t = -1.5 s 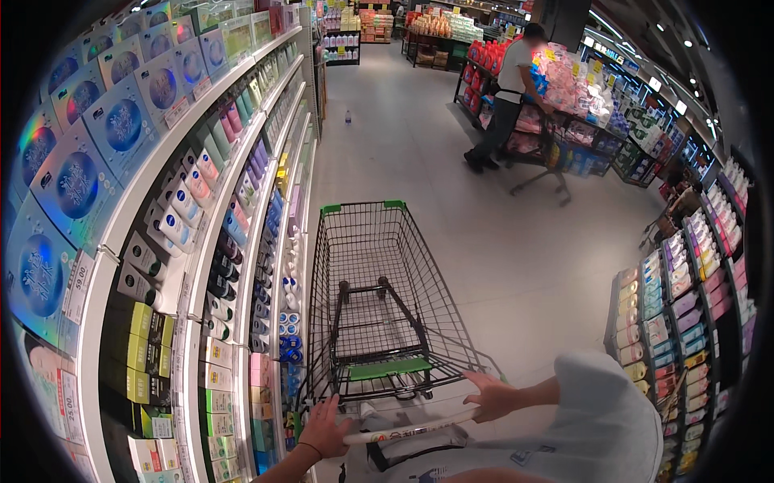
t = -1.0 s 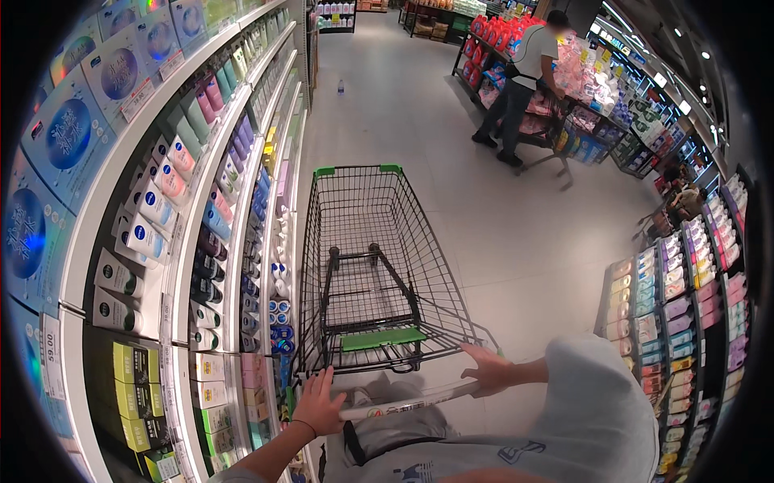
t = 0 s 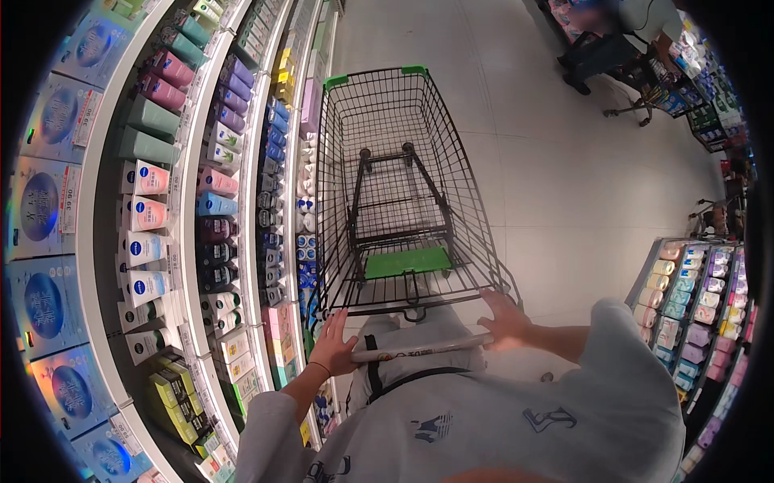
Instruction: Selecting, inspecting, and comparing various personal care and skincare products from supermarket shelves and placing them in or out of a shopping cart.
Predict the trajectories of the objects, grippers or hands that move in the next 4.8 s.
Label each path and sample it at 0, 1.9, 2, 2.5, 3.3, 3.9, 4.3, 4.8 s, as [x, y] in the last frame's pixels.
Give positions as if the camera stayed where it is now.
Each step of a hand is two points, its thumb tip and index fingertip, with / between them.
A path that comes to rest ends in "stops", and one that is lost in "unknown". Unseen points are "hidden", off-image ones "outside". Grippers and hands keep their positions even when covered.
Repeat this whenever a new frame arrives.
left hand: [358, 362]/[353, 342] [349, 325]/[348, 308] [342, 317]/[342, 307] [338, 299]/[339, 293] [332, 303]/[337, 297] [335, 304]/[336, 300] stops
right hand: [487, 347]/[482, 322] [491, 314]/[486, 290] [491, 312]/[487, 288] [490, 303]/[485, 281] [486, 307]/[483, 286] [490, 318]/[481, 293] [487, 320]/[483, 294] [485, 323]/[483, 299]

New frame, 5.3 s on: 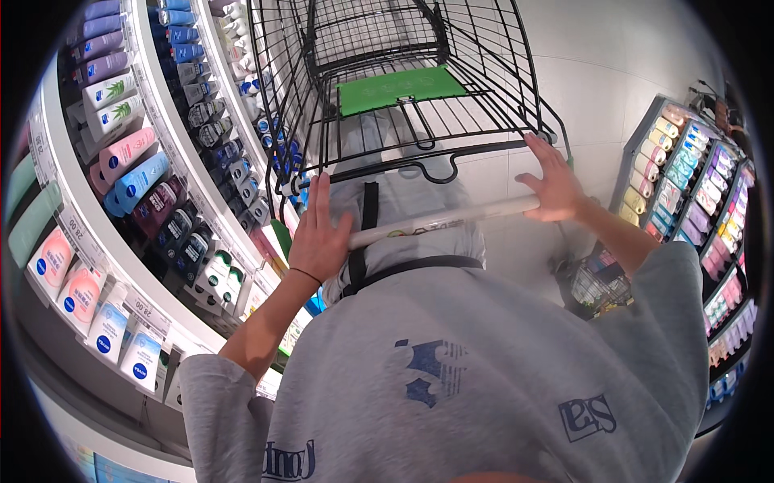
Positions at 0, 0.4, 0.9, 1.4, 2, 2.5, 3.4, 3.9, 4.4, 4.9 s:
black wire shopping cart with green trim: [389, 58] [390, 56] [387, 54] [386, 49] [389, 39] [405, 30] [418, 28] stops
left hand: [343, 226]/[338, 222] [349, 228]/[342, 221] [338, 225]/[335, 218] [338, 222]/[333, 214] [337, 214]/[336, 204] [343, 214]/[347, 200] [356, 224]/[351, 201] [362, 231]/[356, 203] stops
right hand: [529, 209]/[522, 180] [529, 207]/[526, 179] [527, 206]/[523, 179] [527, 203]/[519, 173] [530, 190]/[528, 162] [541, 187]/[537, 157] [536, 185]/[532, 154] [542, 178]/[536, 149] stops

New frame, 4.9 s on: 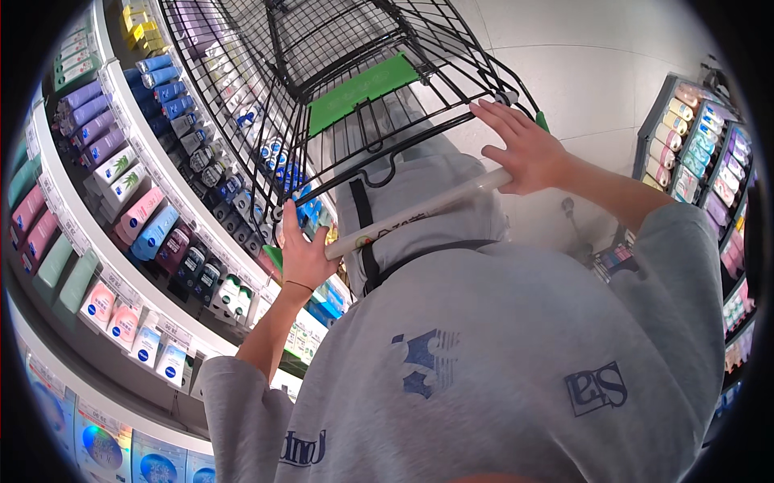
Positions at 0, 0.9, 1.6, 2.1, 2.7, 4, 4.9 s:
black wire shopping cart with green trim: [347, 58] [345, 62] [341, 62] [340, 61] [329, 63] [311, 81] [316, 64]
left hand: [336, 251]/[325, 231] [340, 257]/[329, 229] [335, 248]/[325, 229] [341, 251]/[329, 231] [334, 249]/[323, 232] [337, 233]/[329, 214] [319, 227]/[307, 205]
right hand: [507, 184]/[498, 157] [509, 184]/[499, 156] [507, 182]/[497, 153] [510, 181]/[502, 151] [507, 174]/[496, 144] [523, 157]/[514, 138] [504, 161]/[497, 134]

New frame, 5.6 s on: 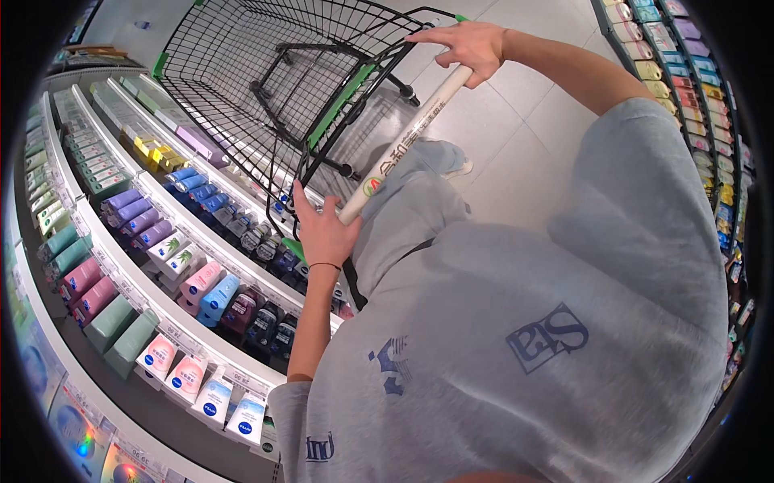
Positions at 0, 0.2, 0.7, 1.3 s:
black wire shopping cart with green trim: [296, 85] [296, 84] [298, 80] [267, 70]
left hand: [355, 216]/[337, 203] [356, 213]/[337, 201] [363, 213]/[343, 199] [358, 194]/[335, 178]
right hand: [475, 76]/[459, 60] [476, 74]/[458, 59] [481, 77]/[465, 60] [468, 60]/[449, 45]

